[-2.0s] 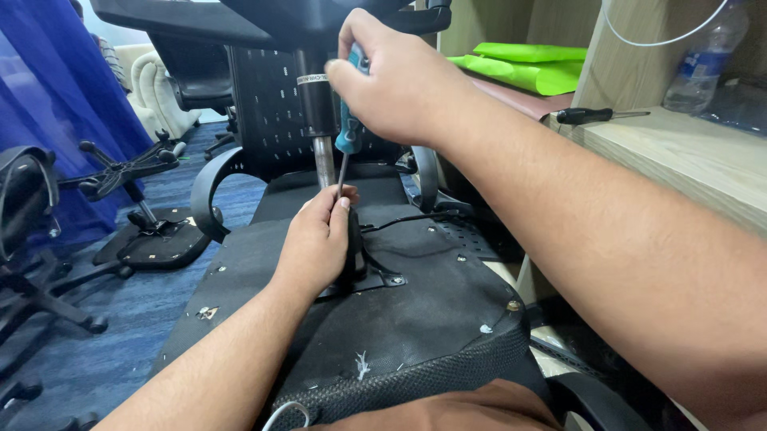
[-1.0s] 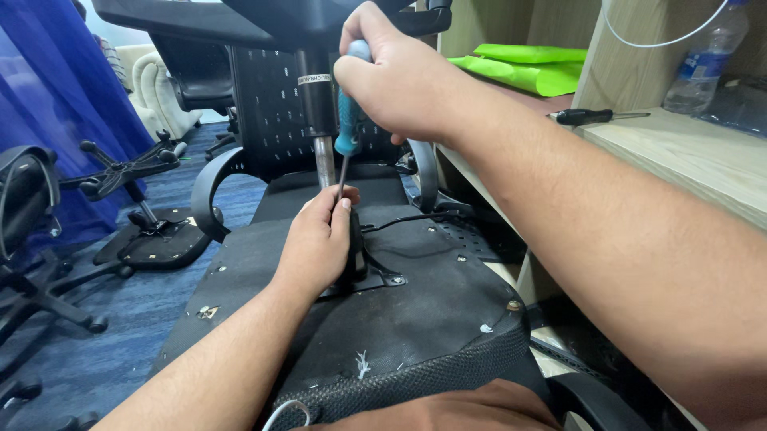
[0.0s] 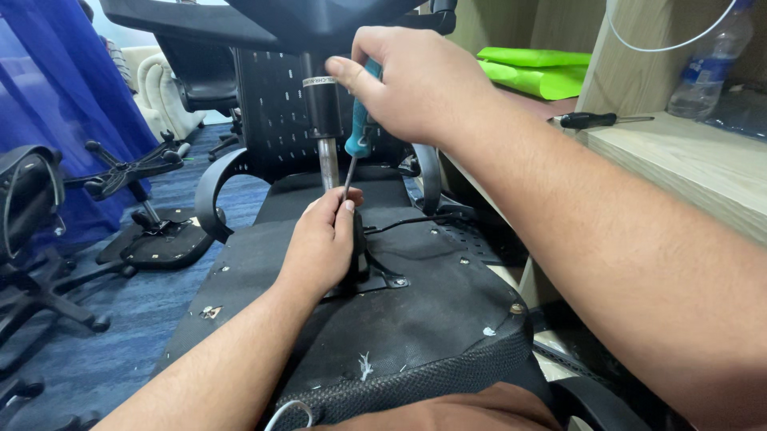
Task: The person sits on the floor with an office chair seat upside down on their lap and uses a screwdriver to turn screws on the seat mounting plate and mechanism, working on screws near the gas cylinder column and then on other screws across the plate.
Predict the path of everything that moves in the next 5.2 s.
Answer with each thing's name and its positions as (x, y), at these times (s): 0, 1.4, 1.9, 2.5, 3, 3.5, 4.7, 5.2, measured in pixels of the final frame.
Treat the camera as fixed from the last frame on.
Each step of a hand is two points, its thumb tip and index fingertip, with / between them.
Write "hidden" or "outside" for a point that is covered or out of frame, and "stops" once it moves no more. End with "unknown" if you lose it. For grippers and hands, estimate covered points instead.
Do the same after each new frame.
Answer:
right hand: (334, 68)/(356, 60) (344, 67)/(339, 47) (360, 94)/(354, 64) (331, 78)/(354, 58) (344, 83)/(345, 57) (359, 91)/(357, 73) (357, 92)/(357, 75) (355, 86)/(371, 72)

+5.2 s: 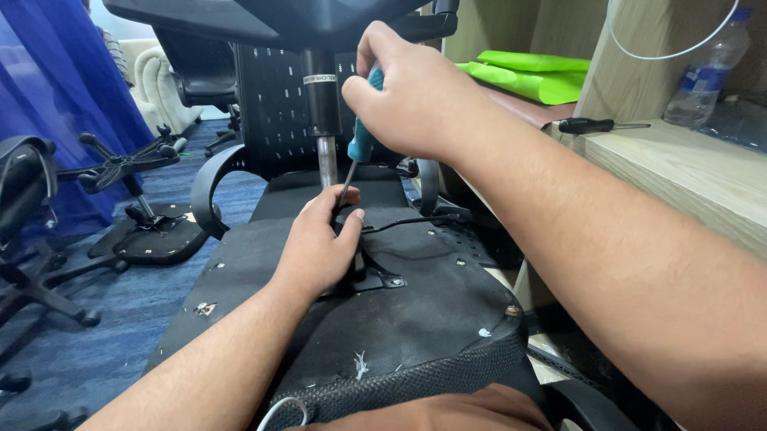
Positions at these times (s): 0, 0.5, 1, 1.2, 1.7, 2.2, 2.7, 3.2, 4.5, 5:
right hand: (357, 85)/(373, 71) (336, 69)/(360, 60) (337, 76)/(369, 72) (351, 91)/(359, 69) (349, 81)/(359, 67) (337, 73)/(359, 66) (341, 83)/(351, 64) (360, 99)/(357, 72) (351, 89)/(357, 69) (347, 81)/(361, 69)

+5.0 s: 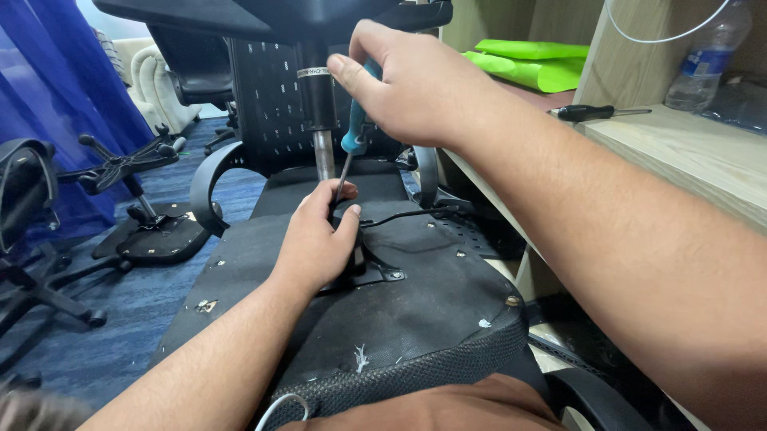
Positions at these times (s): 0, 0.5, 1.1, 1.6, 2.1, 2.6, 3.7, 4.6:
right hand: (340, 71)/(355, 58) (346, 70)/(363, 61) (338, 72)/(366, 58) (340, 80)/(355, 53) (331, 70)/(351, 57) (341, 71)/(346, 53) (332, 67)/(352, 53) (333, 69)/(369, 70)

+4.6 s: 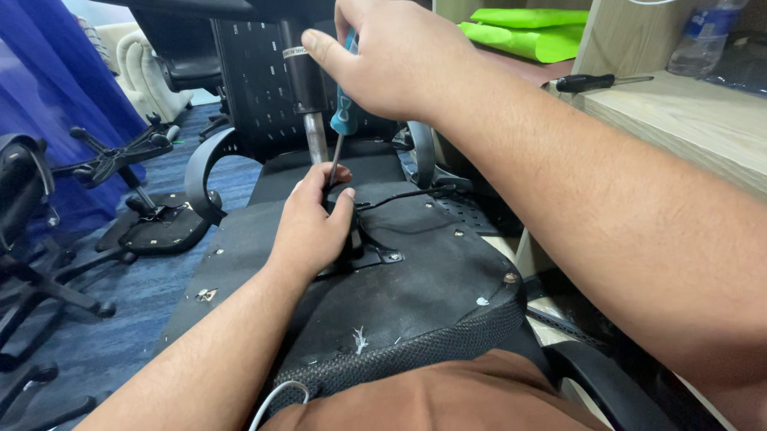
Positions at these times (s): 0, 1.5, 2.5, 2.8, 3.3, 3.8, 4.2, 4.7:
right hand: (314, 44)/(352, 43) (312, 42)/(334, 35) (338, 63)/(340, 39) (315, 51)/(320, 20) (339, 64)/(339, 41) (330, 51)/(341, 38) (335, 62)/(332, 39) (318, 44)/(338, 36)

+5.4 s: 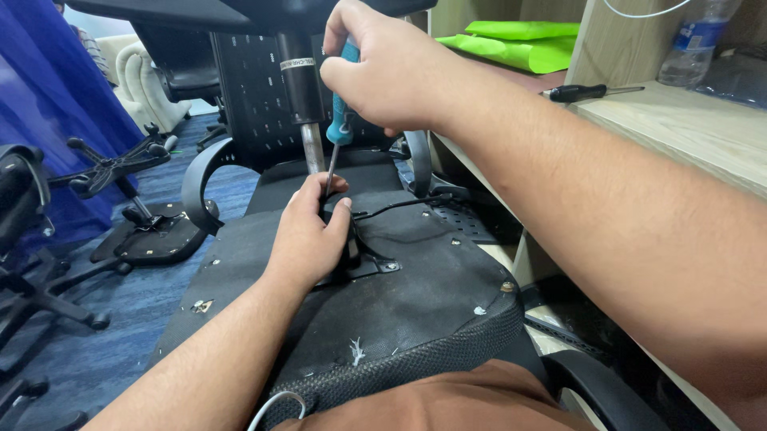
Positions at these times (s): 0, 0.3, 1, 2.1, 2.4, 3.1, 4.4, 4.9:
right hand: (339, 75)/(346, 56) (331, 74)/(334, 50) (310, 48)/(328, 39) (326, 63)/(343, 48) (333, 70)/(338, 51) (350, 82)/(352, 57) (310, 59)/(330, 40) (316, 70)/(325, 35)

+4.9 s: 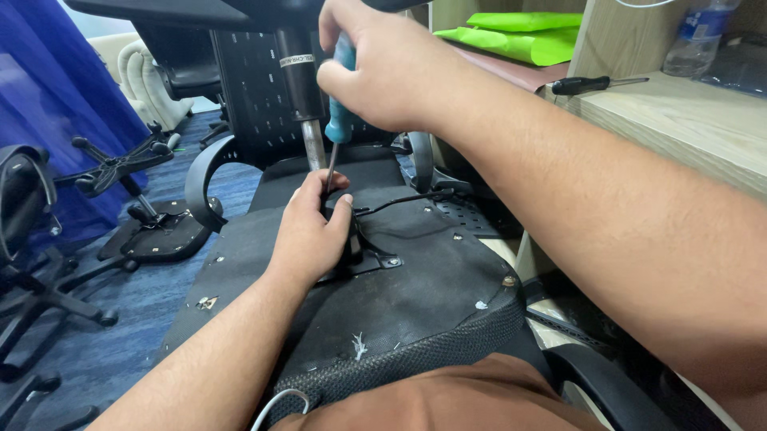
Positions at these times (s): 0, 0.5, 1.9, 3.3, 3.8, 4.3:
right hand: (314, 64)/(322, 28) (318, 61)/(329, 43) (328, 57)/(341, 48) (328, 72)/(330, 41) (325, 66)/(333, 49) (315, 67)/(330, 44)

